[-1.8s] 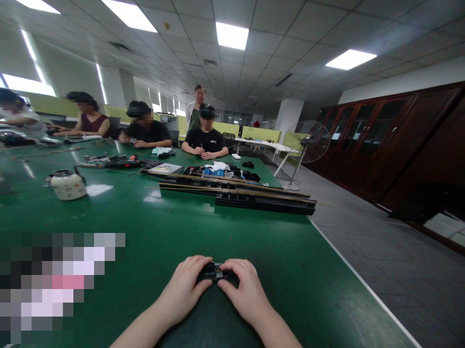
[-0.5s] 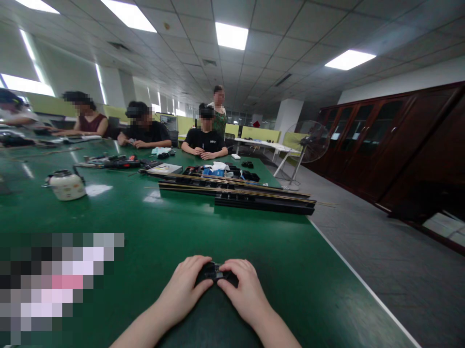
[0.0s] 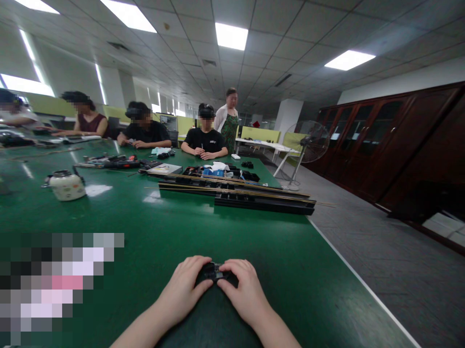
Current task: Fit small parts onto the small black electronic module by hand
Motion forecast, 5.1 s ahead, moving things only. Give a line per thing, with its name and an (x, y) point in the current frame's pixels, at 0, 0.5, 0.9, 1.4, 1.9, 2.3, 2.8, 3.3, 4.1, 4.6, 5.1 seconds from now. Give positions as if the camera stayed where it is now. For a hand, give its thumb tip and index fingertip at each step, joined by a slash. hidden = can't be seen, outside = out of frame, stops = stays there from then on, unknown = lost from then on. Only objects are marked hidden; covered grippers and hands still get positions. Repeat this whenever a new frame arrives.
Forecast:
small gray metal part: (219, 271) (218, 271) (220, 269) (231, 259) (243, 252) (247, 250) (247, 250) (222, 268) (216, 272) stops
right hand: (221, 282)/(218, 272) (221, 281)/(218, 272) (224, 276)/(221, 268) (234, 264)/(232, 254) (243, 256)/(243, 245) (249, 254)/(248, 243) (249, 254)/(246, 244) (225, 271)/(223, 264) (216, 284)/(212, 274) (219, 281)/(215, 271) (223, 284)/(218, 265)

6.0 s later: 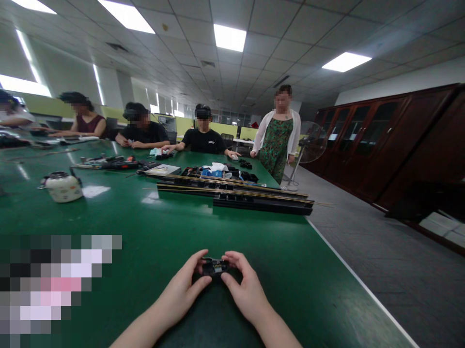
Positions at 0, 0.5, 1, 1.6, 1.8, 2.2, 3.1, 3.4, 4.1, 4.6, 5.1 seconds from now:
small gray metal part: (218, 267) (216, 267) (215, 267) (216, 265) (216, 265) (217, 269) (223, 265) (227, 261) (237, 254) (240, 251) (242, 251)
left hand: (206, 276)/(207, 252) (204, 279)/(205, 248) (206, 276)/(209, 256) (209, 277)/(210, 260) stops
right hand: (226, 275)/(224, 255) (225, 275)/(223, 257) (224, 278)/(223, 254) (224, 273)/(220, 261) (225, 271)/(220, 260) (220, 279)/(216, 265) (226, 271)/(222, 261) (230, 267)/(227, 256) (238, 259)/(234, 248) (242, 256)/(240, 245) (243, 256)/(240, 244)

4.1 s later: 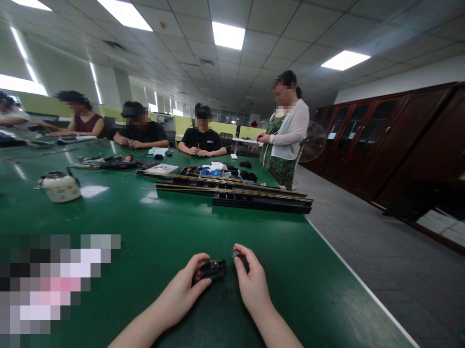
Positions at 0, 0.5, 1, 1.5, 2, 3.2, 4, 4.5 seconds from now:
small gray metal part: (236, 253) (239, 250) (241, 250) (220, 267) (215, 272) (216, 272) (216, 270) (218, 269)
right hand: (237, 258)/(234, 247) (241, 255)/(239, 244) (242, 255)/(239, 243) (223, 273)/(220, 263) (217, 283)/(213, 273) (223, 281)/(219, 262) (221, 282)/(217, 264) (221, 279)/(217, 268)

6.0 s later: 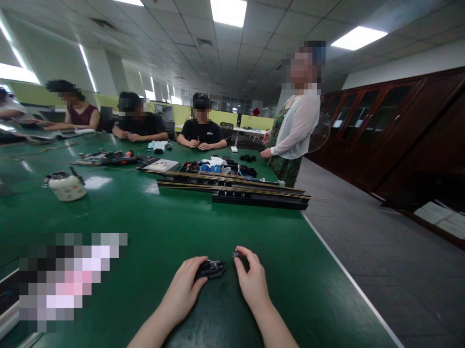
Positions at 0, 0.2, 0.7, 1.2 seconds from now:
small gray metal part: (236, 254) (236, 255) (217, 267) (214, 270)
right hand: (238, 258)/(236, 249) (238, 258)/(237, 247) (221, 275)/(218, 265) (214, 280)/(212, 270)

